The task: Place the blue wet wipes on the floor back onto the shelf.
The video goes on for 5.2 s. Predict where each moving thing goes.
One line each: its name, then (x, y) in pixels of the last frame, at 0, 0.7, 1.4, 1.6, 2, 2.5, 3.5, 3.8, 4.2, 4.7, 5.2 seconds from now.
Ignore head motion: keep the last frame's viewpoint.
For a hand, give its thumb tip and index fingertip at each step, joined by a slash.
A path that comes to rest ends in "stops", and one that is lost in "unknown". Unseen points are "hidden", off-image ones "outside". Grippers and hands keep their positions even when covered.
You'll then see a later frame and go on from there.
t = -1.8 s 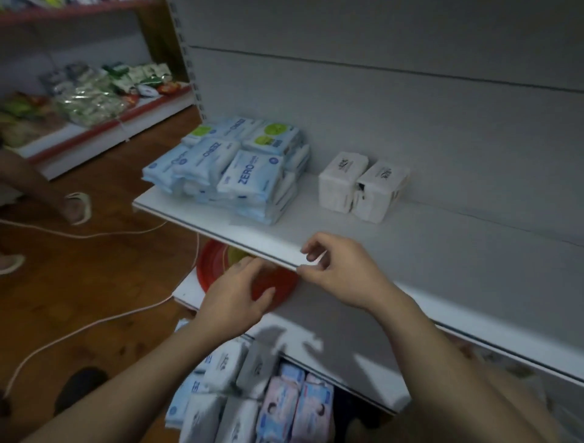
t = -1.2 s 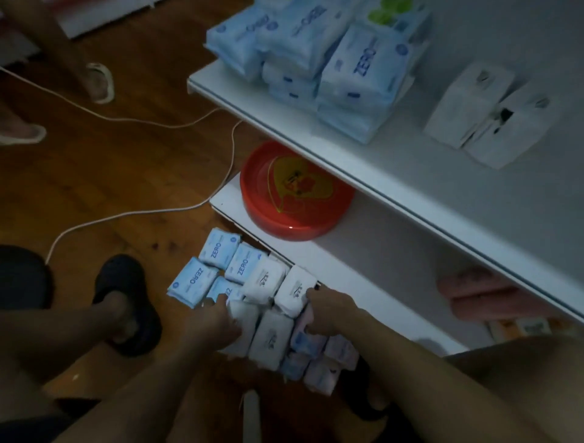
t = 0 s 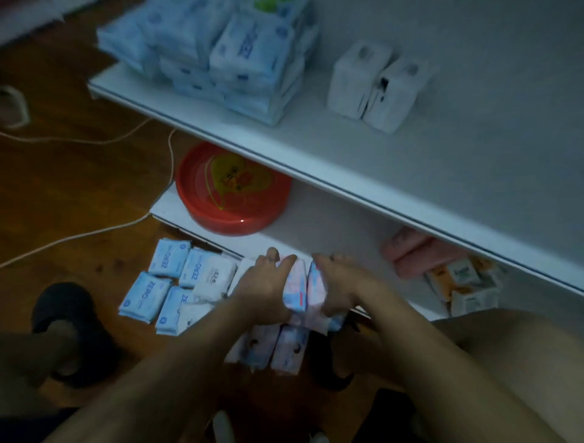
pink wipes pack: (293, 290) (438, 143) (497, 121) (506, 124) (509, 117) stops
pink wipes pack: (318, 294) (493, 163) (530, 141) (547, 142) (550, 136) stops
pink wipes pack: (259, 345) (259, 345) (259, 345) (259, 345) (259, 345) (259, 345) (267, 347) (269, 359) (285, 344) (340, 232) (498, 152)
pink wipes pack: (290, 349) (290, 349) (290, 349) (290, 349) (290, 349) (290, 349) (293, 350) (295, 357) (310, 339) (377, 230) (529, 181)
left hand: (291, 315)/(294, 260) (452, 171)/(452, 122) (503, 150)/(505, 107) (509, 159)/(512, 110) (394, 196)/(391, 183) (275, 359)/(266, 330) (274, 367)/(269, 348) (273, 373)/(266, 339) (291, 356)/(277, 317) (369, 278)/(339, 182) (508, 180)/(532, 126)
right hand: (321, 313)/(315, 253) (502, 169)/(506, 117) (549, 149)/(559, 135) (566, 158)/(568, 138) (431, 185)/(426, 170) (299, 349)/(304, 320) (285, 377)/(296, 335) (294, 376)/(302, 330) (311, 369)/(310, 319) (404, 273)/(398, 208) (578, 202)/outside

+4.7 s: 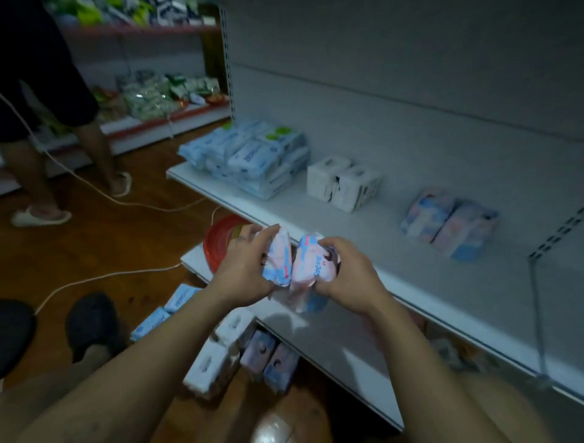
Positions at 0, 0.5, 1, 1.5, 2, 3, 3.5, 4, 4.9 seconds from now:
pink wipes pack: (278, 259) (393, 220) (410, 236) stops
pink wipes pack: (312, 267) (430, 246) (449, 248) (451, 257) stops
pink wipes pack: (258, 352) (258, 352) (258, 352) (258, 352) (262, 343) (261, 374) (263, 335) (320, 237) (468, 158)
pink wipes pack: (281, 366) (281, 366) (281, 366) (281, 366) (283, 361) (305, 409) (299, 345) (354, 277) (524, 188)
left hand: (287, 288)/(278, 226) (387, 235)/(400, 203) (386, 256)/(384, 230) (249, 362)/(238, 346) (273, 373)/(265, 338) (282, 379)/(258, 355) (272, 343)/(257, 319) (331, 274)/(325, 225) (483, 178)/(471, 145)
right hand: (312, 289)/(317, 247) (440, 255)/(448, 215) (444, 240)/(453, 219) (278, 390)/(283, 372) (265, 377)/(282, 345) (287, 417)/(303, 375) (286, 368)/(297, 321) (345, 297)/(361, 254) (531, 188)/(568, 170)

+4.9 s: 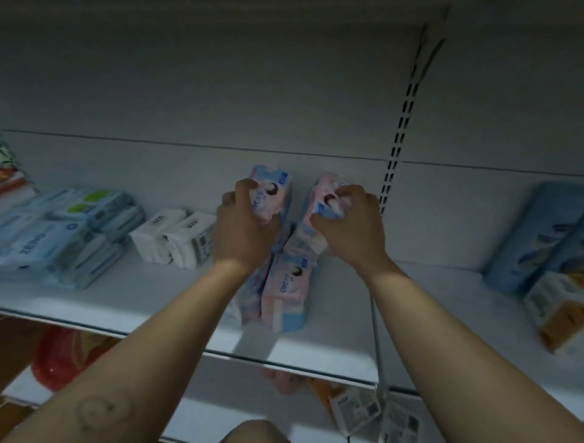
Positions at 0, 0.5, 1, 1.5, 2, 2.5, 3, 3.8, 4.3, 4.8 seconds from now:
pink wipes pack: (270, 194) (270, 216) stops
pink wipes pack: (324, 208) (304, 219) (312, 223) stops
white wipes pack: outside outside outside outside outside (26, 422) outside (115, 262) (115, 268) (115, 268)
white wipes pack: outside outside outside outside outside (87, 436) (37, 372) (170, 267) (153, 262) (152, 273)
left hand: (276, 214)/(255, 186) (273, 239)/(251, 193) (54, 395)/(31, 370) outside outside/(39, 439) (23, 442)/(14, 409) outside (109, 285)/(115, 262) (86, 301)/(84, 268) outside
right hand: (312, 216)/(337, 191) (288, 241)/(317, 191) (62, 394)/(83, 334) outside/(90, 426) outside/(92, 427) outside/(78, 417) outside/(5, 354) (145, 271)/(157, 258) (85, 281)/(106, 256) outside/(23, 404)

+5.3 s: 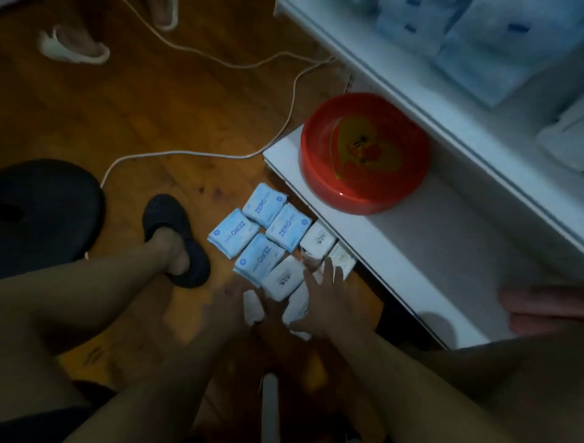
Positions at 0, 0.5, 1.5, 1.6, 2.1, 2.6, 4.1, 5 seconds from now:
white wipes pack: (252, 308) (250, 298) outside outside outside outside stops
white wipes pack: (297, 309) (298, 303) outside outside outside outside stops
white wipes pack: (284, 278) (284, 278) hidden hidden hidden hidden (287, 271) (441, 112)
white wipes pack: hidden hidden hidden hidden hidden hidden (307, 289) (489, 182)
left hand: (255, 319)/(243, 282) (262, 301)/(239, 268) unknown
right hand: (288, 322)/(306, 264) (292, 317)/(306, 270) outside outside outside outside (291, 299)/(319, 271) (493, 236)/(558, 102)

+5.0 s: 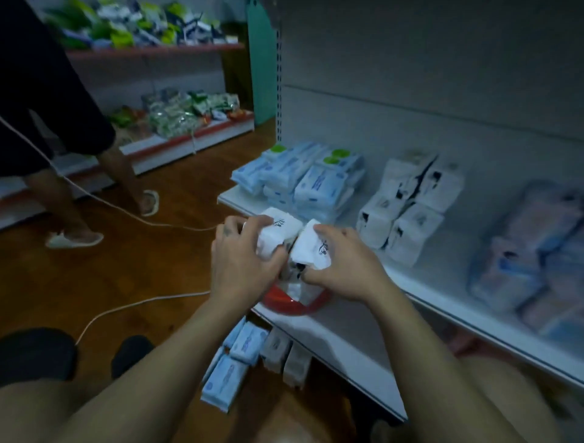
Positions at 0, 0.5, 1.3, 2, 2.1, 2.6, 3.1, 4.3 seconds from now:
white wipes pack: (277, 233) (373, 183) (400, 186) (397, 183) stops
white wipes pack: (308, 256) (422, 200) (437, 199) stops
white wipes pack: (276, 348) (276, 348) (276, 348) (276, 348) (276, 348) (278, 341) (275, 361) (330, 195)
white wipes pack: (297, 364) (297, 364) (297, 364) (297, 364) (297, 364) (298, 358) (299, 375) (378, 216)
left hand: (283, 244)/(272, 223) (379, 186)/(366, 167) (394, 211)/(385, 171) (279, 339)/(269, 313) (272, 350)/(262, 329) (282, 351)/(266, 338) (274, 373)/(260, 357) (347, 227)/(312, 195)
right hand: (302, 274)/(312, 223) (413, 210)/(433, 167) (411, 221)/(456, 178) (292, 345)/(300, 320) (290, 360)/(301, 338) (283, 359)/(306, 365) (284, 379)/(301, 382) (356, 227)/(386, 228)

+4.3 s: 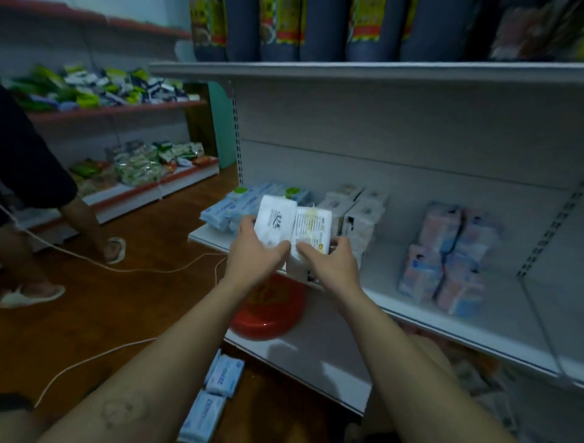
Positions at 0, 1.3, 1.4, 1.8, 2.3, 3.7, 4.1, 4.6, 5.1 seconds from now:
white wipes pack: (276, 222) (348, 174) stops
white wipes pack: (311, 234) (375, 179) stops
blue ZERO wipes pack: (180, 383) (180, 383) (180, 383) (180, 383) (180, 383) (180, 383) (176, 381) (172, 390) (154, 295)
blue ZERO wipes pack: (203, 417) (203, 417) (203, 417) (203, 417) (203, 417) (203, 417) (201, 414) (198, 414) (197, 299)
left hand: (290, 243)/(264, 223) (354, 166)/(345, 167) (354, 165)/(344, 167) (352, 179)/(334, 163) (259, 228)/(248, 198) (173, 384)/(156, 376) (182, 400)/(173, 385) (178, 406)/(166, 392) (161, 307)/(143, 288)
right hand: (297, 243)/(320, 242) (375, 168)/(382, 176) (375, 167)/(383, 177) (369, 180)/(396, 164) (279, 227)/(294, 192) (187, 377)/(198, 358) (188, 422)/(200, 391) (186, 423)/(193, 386) (194, 319)/(197, 281)

